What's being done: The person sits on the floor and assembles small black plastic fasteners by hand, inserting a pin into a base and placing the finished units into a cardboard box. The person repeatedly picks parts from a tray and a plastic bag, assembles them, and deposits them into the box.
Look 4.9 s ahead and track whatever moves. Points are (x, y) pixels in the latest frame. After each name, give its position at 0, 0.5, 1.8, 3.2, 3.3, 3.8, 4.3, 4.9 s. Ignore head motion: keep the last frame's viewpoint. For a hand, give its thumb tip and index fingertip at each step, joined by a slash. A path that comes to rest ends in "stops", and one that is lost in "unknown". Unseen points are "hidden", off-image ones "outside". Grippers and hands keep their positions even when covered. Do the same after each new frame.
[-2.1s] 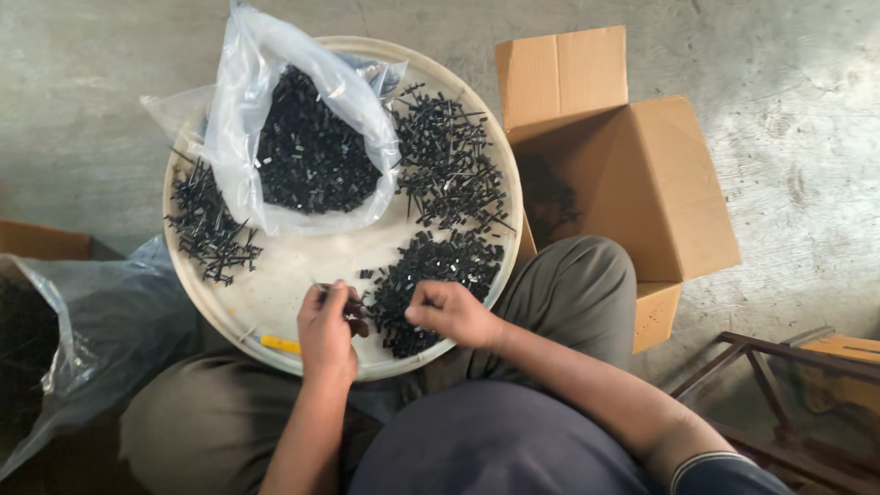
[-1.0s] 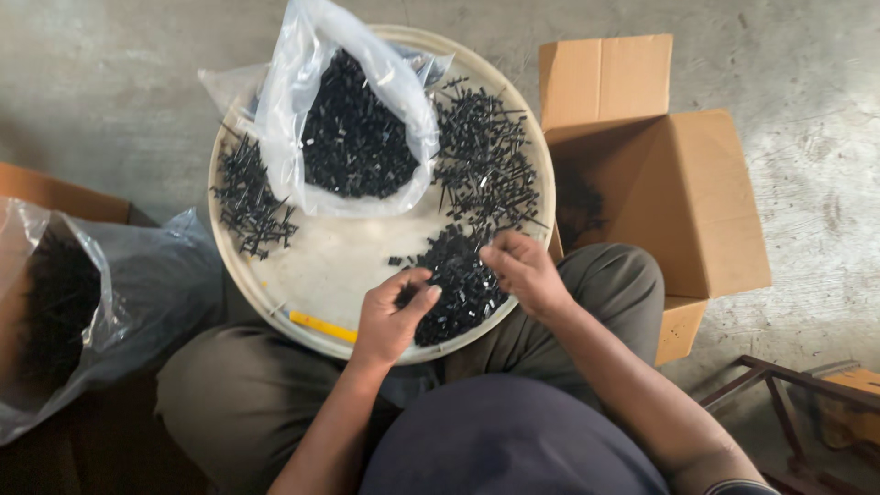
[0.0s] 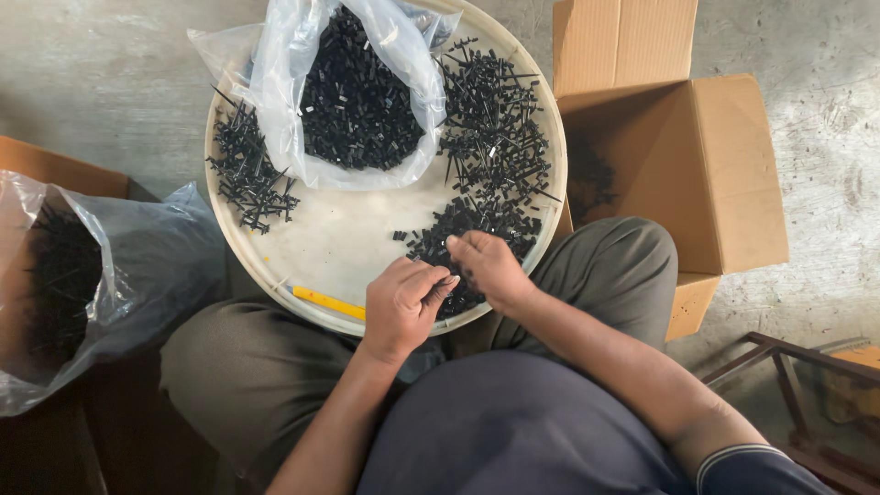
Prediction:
bunch of assembled black fasteners: (432, 290) hidden hidden (406, 271) (408, 270) (412, 282) hidden hidden
left hand: (453, 280)/(441, 275) (435, 264)/(424, 268) (439, 260)/(421, 265) (430, 264)/(426, 253) (435, 262)/(425, 244) (435, 266)/(432, 261) (452, 279)/(446, 270) (438, 271)/(432, 265)
right hand: (452, 239)/(457, 256) (437, 276)/(449, 280) (462, 254)/(460, 269) (468, 241)/(479, 246) (453, 258)/(464, 262) (466, 238)/(456, 244) (444, 245)/(453, 264) (444, 269)/(454, 278)

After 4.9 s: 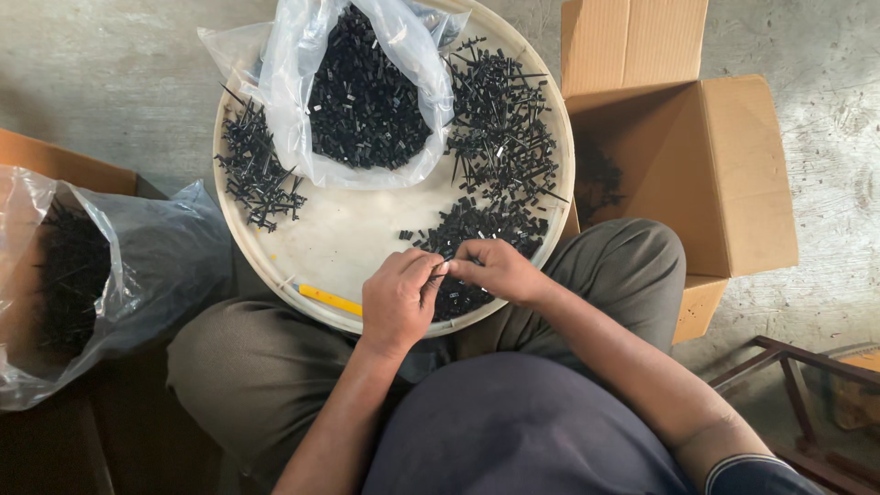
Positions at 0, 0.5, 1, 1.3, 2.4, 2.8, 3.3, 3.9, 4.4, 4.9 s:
bunch of assembled black fasteners: hidden (400, 264) (408, 273) (424, 282) (386, 264) (395, 279) hidden hidden hidden hidden
left hand: (444, 269)/(438, 262) (419, 251)/(424, 268) (431, 254)/(421, 259) (448, 265)/(438, 270) (404, 246)/(407, 265) (393, 252)/(395, 248) (236, 190)/(242, 198) (239, 208)/(211, 186) (213, 198)/(174, 198) (409, 270)/(394, 250)
right hand: (450, 267)/(460, 276) (449, 276)/(469, 274) (463, 246)/(455, 251) (450, 258)/(457, 261) (451, 280)/(469, 279) (505, 239)/(498, 236) (502, 273)/(506, 263) (499, 279)/(503, 270) (491, 274)/(493, 264) (499, 215)/(510, 185)

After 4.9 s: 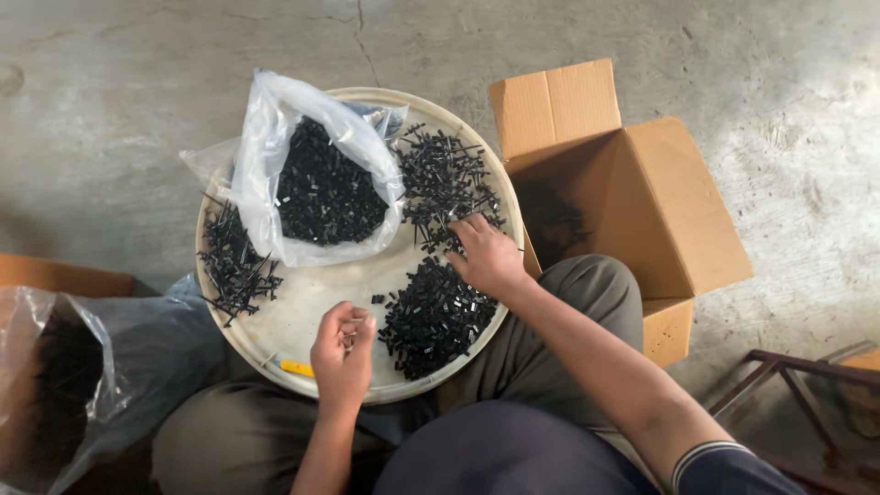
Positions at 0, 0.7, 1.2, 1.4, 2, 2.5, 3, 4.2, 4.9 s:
left hand: (370, 319)/(355, 302) (386, 312)/(369, 284) (395, 315)/(396, 308) (382, 311)/(392, 310) (376, 306)/(388, 306) (390, 313)/(398, 322) (385, 311)/(382, 310) (380, 296)/(376, 320) (402, 308)/(393, 318)
right hand: (448, 255)/(453, 227) (432, 307)/(421, 295) (429, 312)/(417, 286) (431, 310)/(414, 278) (427, 325)/(422, 316) (430, 302)/(431, 303) (419, 305)/(410, 290) (406, 319)/(416, 314) (411, 293)/(420, 305)

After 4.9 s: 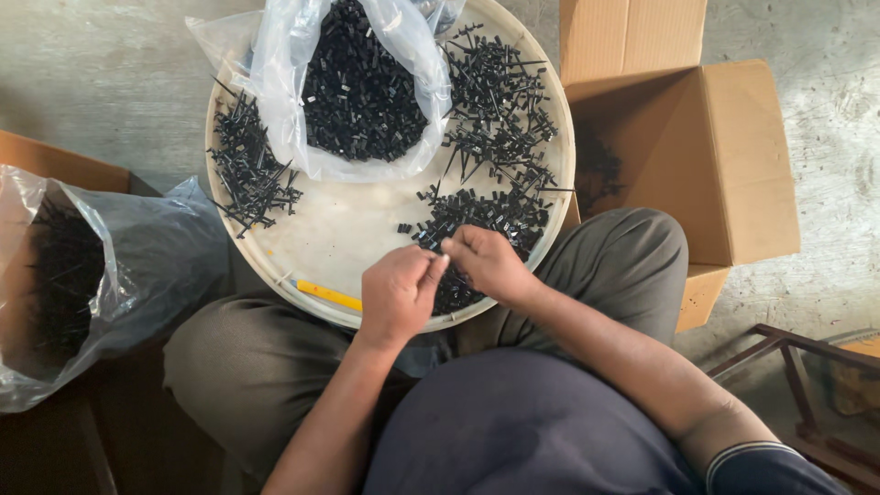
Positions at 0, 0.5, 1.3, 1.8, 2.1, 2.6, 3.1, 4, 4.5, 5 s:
bunch of assembled black fasteners: hidden hidden (369, 246) (387, 255) (398, 260) (418, 269) (413, 265) (404, 257) hidden hidden
left hand: (445, 257)/(433, 267) (439, 255)/(424, 268) (367, 227)/(375, 242) (404, 242)/(391, 261) (431, 251)/(432, 260) (443, 258)/(441, 260) (456, 265)/(448, 262) (424, 244)/(419, 265) (454, 264)/(438, 274) (443, 253)/(428, 266)
right hand: (447, 240)/(453, 254) (439, 276)/(449, 283) (504, 212)/(503, 206) (446, 279)/(453, 268) (455, 286)/(458, 275) (467, 255)/(460, 247) (479, 232)/(478, 248) (475, 246)/(466, 245) (461, 235)/(467, 253) (449, 268)/(459, 272)

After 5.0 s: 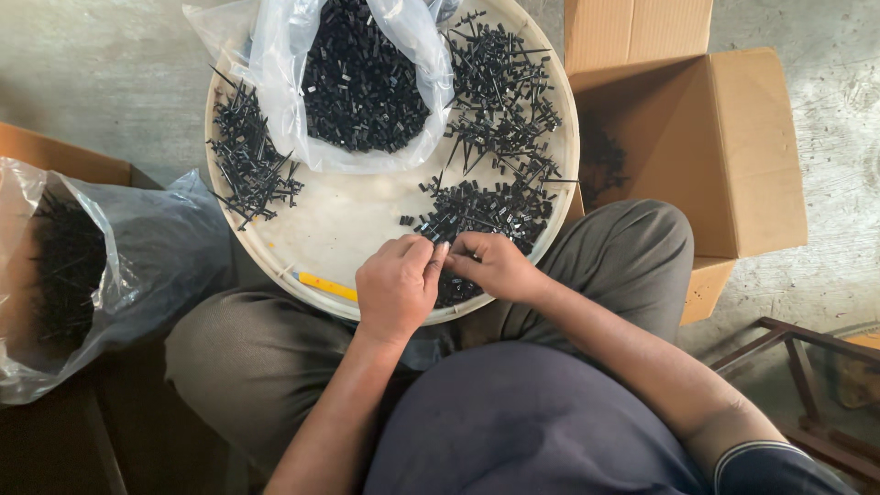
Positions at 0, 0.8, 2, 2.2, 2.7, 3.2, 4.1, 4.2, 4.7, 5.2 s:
bunch of assembled black fasteners: hidden (386, 259) (420, 266) (427, 269) (412, 259) (398, 249) (406, 251) (407, 251) (410, 252) (395, 260)
left hand: (441, 247)/(426, 260) (383, 221)/(375, 241) (446, 253)/(442, 251) (450, 255)/(440, 252) (440, 249)/(429, 252) (423, 236)/(419, 253) (461, 268)/(450, 267) (451, 256)/(440, 257) (421, 247)/(414, 259) (398, 235)/(395, 232)
right hand: (447, 262)/(458, 265) (453, 252)/(449, 236) (462, 251)/(467, 248) (461, 222)/(468, 239) (450, 259)/(459, 259) (490, 234)/(484, 256) (459, 224)/(468, 242) (474, 226)/(475, 236) (449, 280)/(458, 277) (522, 213)/(514, 222)

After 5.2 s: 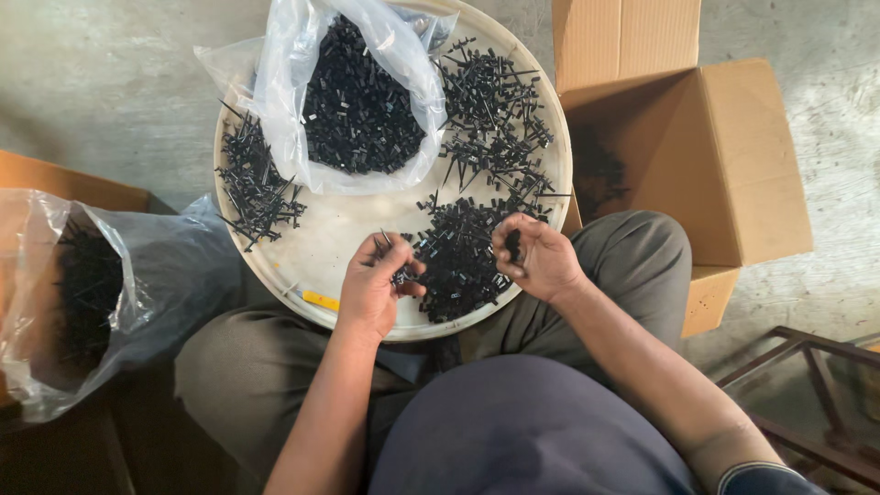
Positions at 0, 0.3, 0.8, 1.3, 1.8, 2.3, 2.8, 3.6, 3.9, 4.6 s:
bunch of assembled black fasteners: (399, 268) (411, 248) (412, 275) (438, 296) (431, 287) (425, 278) (427, 277) (427, 275) (449, 282) hidden
left hand: (401, 244)/(398, 241) (434, 245)/(426, 241) (432, 266)/(426, 260) (464, 288)/(458, 284) (464, 288)/(458, 283) (443, 266)/(435, 273) (441, 266)/(449, 270) (442, 267)/(440, 267) (461, 278)/(458, 274) (444, 274)/(435, 279)
right hand: (523, 221)/(515, 229) (517, 227)/(503, 239) (490, 258)/(477, 248) (462, 269)/(463, 268) (489, 247)/(485, 259) (458, 293)/(473, 287) (483, 253)/(468, 260) (482, 249)/(467, 249) (466, 264)/(470, 276) (458, 290)/(467, 288)

